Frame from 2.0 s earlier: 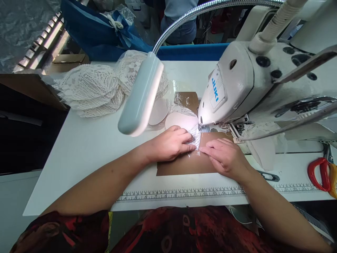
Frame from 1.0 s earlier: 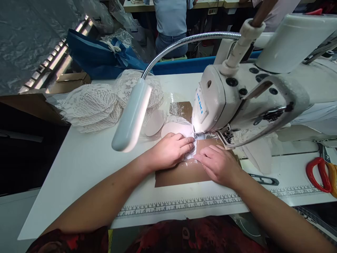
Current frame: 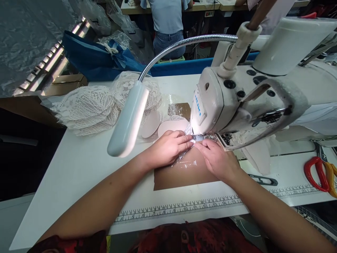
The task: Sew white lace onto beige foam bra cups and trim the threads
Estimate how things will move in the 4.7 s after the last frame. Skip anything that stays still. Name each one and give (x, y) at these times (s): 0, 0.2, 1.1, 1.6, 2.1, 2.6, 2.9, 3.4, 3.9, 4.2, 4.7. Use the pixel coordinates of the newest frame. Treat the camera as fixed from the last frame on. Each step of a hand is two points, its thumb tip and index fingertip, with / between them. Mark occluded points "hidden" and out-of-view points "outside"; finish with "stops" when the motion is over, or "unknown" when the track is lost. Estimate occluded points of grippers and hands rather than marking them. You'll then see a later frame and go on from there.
beige foam bra cup with white lace: (175, 131) (174, 131) (134, 145) stops
beige foam bra cup with white lace: (149, 124) (149, 124) (183, 151) (185, 151) (178, 145) (174, 137) (172, 137) (182, 186) (179, 184) (177, 200) (173, 216)
small dark thread snips: (263, 181) (263, 181) (263, 181) (263, 181) (263, 181) (263, 181) (263, 181) (245, 177) (251, 175) (230, 172) (190, 166)
left hand: (185, 149)/(194, 144) (184, 146)/(192, 141) (191, 162)/(188, 154) (192, 159)/(194, 149) (187, 154)/(193, 146) (181, 143)/(189, 137) (184, 144)/(187, 133) (186, 187)/(195, 180) (182, 166)/(183, 156) (186, 170)/(185, 168) (189, 177)/(184, 181)
right hand: (208, 153)/(195, 145) (207, 152)/(194, 143) (208, 155)/(199, 150) (202, 163)/(198, 161) (207, 158)/(196, 152) (203, 152)/(193, 145) (209, 159)/(200, 150) (255, 186)/(244, 173) (256, 186)/(243, 173) (216, 173)/(202, 163) (193, 174)/(188, 168)

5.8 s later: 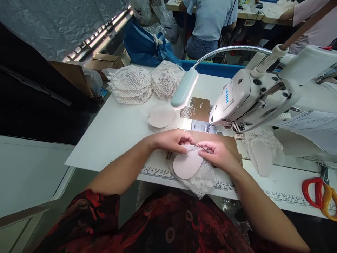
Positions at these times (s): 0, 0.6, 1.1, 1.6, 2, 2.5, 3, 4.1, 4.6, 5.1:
beige foam bra cup with white lace: (192, 167) (193, 166) (193, 162) (195, 151) (195, 150) (194, 147) (195, 147) (192, 146) (191, 141) (190, 141)
small dark thread snips: (203, 148) (211, 149) (211, 148) (216, 143) (209, 146) (208, 145) (207, 145) (206, 143) (207, 145) (207, 146)
left hand: (189, 152)/(196, 146) (185, 152)/(184, 152) (193, 146)/(196, 141) (200, 132)/(202, 129) (200, 131)/(200, 130) (200, 121)/(202, 122) (205, 122)/(207, 123) (200, 142)/(205, 132) (200, 137)/(206, 134) (203, 140)/(206, 135)
right hand: (198, 152)/(194, 147) (204, 154)/(205, 157) (203, 150)/(204, 153) (211, 143)/(214, 148) (212, 146)/(205, 134) stops

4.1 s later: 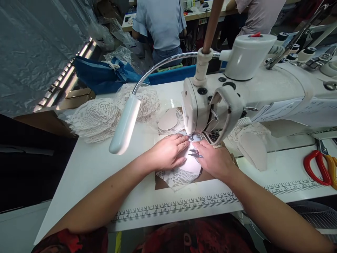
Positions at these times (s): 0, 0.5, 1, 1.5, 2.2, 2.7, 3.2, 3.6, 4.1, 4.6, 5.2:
beige foam bra cup with white lace: (169, 119) (169, 119) (169, 119) (169, 119) (169, 119) (169, 119) (169, 119) (169, 119) (169, 119) (165, 140) (151, 172)
beige foam bra cup with white lace: (180, 164) (178, 159) (175, 159) (174, 156) (174, 152) (175, 151) (177, 148) (175, 143) (174, 181) (178, 190) (191, 209)
small dark thread snips: (195, 154) (196, 156) (196, 158) (195, 157) (197, 159) (197, 160) (197, 157) (196, 156) (199, 166) (194, 182) (203, 181)
left hand: (186, 158)/(190, 144) (184, 153)/(190, 146) (189, 155)/(191, 147) (187, 152)/(189, 143) (184, 152)/(191, 147) (183, 152)/(191, 147) (183, 151)/(191, 145) (181, 147)/(189, 139) (176, 167)/(182, 158) (163, 138)/(166, 126) (157, 155)/(157, 151)
right hand: (201, 154)/(193, 144) (202, 155)/(193, 147) (202, 155)/(192, 147) (201, 154)/(192, 145) (204, 156)/(192, 147) (202, 157)/(192, 147) (204, 155)/(192, 145) (203, 155)/(192, 144) (200, 165)/(187, 161) (195, 178)/(186, 175) (196, 184)/(206, 188)

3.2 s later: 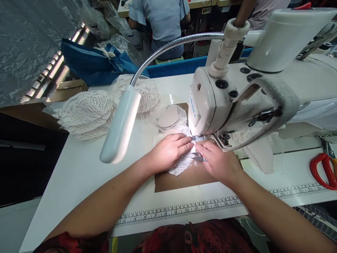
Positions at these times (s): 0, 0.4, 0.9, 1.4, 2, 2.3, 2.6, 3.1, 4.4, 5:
beige foam bra cup with white lace: (170, 117) (170, 117) (170, 117) (168, 135) (158, 166) (164, 178) (167, 184) (167, 188) (170, 189) (174, 183)
beige foam bra cup with white lace: (181, 150) (179, 143) (186, 172) (188, 180) (207, 197) (210, 201) stops
small dark thread snips: (200, 157) (199, 156) (203, 169) (197, 185) (208, 185) (184, 164) (184, 166) (186, 164) (179, 165) (184, 164)
left hand: (185, 152)/(194, 145) (183, 147)/(192, 138) (179, 170)/(185, 159) (163, 137)/(167, 124) (157, 157)/(158, 151) (161, 166)/(166, 161) (175, 179)/(176, 164) (175, 177)/(177, 174) (177, 177)/(179, 176) (162, 178)/(166, 172)
right hand: (208, 155)/(195, 144) (207, 156)/(195, 144) (204, 167)/(190, 163) (198, 180)/(188, 177) (199, 188)/(210, 192) (175, 172)/(181, 171) (173, 172)/(177, 175) (184, 168)/(179, 162) (175, 174)/(174, 160) (173, 171)/(178, 169)

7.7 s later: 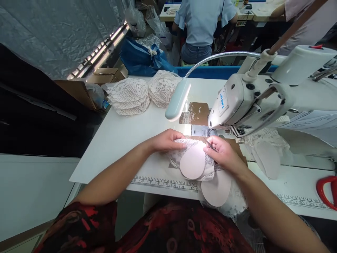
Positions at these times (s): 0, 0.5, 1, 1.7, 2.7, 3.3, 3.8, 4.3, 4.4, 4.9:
beige foam bra cup with white lace: (192, 161) (192, 150) (196, 152) (193, 145) (192, 135) (192, 140) (186, 163) (188, 165) (191, 165) (193, 165)
small dark thread snips: (210, 144) (215, 152) (212, 152) (211, 152) (209, 151) (216, 148) stops
left hand: (189, 148)/(186, 148) (200, 129)/(199, 127) (205, 147)/(205, 138) (203, 142)/(208, 136) (203, 139)/(207, 137) (196, 143)/(202, 139) (192, 148)/(189, 151) (206, 146)/(204, 141) (203, 143)/(202, 138) (203, 150)/(198, 151)
right hand: (203, 148)/(208, 150) (212, 155)/(214, 159) (213, 151)/(206, 140) (215, 149)/(208, 142) (215, 150)/(207, 140) (215, 149)/(207, 143) (209, 150)/(204, 143) (205, 155)/(207, 155) (205, 154)/(209, 157) (206, 152)/(211, 158)

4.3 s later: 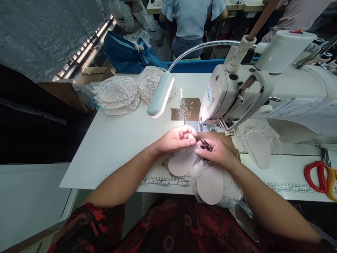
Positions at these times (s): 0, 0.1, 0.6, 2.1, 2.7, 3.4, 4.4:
beige foam bra cup with white lace: (182, 162) (184, 162) (187, 161) (187, 158) (110, 100) (115, 87) (115, 87)
beige foam bra cup with white lace: (211, 185) (211, 185) (211, 185) hidden (146, 89) (153, 81) (153, 81)
small dark thread snips: (206, 144) (207, 144) (208, 144) hidden hidden (213, 169) (245, 173)
small stack of beige foam cups and lace: (258, 143) (258, 143) (258, 143) (258, 143) (258, 143) (258, 143) (198, 160)
left hand: (196, 142)/(195, 137) (194, 139)/(193, 134) (194, 146)/(190, 147) (191, 156)/(189, 155) (87, 88)/(90, 82) (167, 145)/(174, 131) (200, 168)/(203, 147)

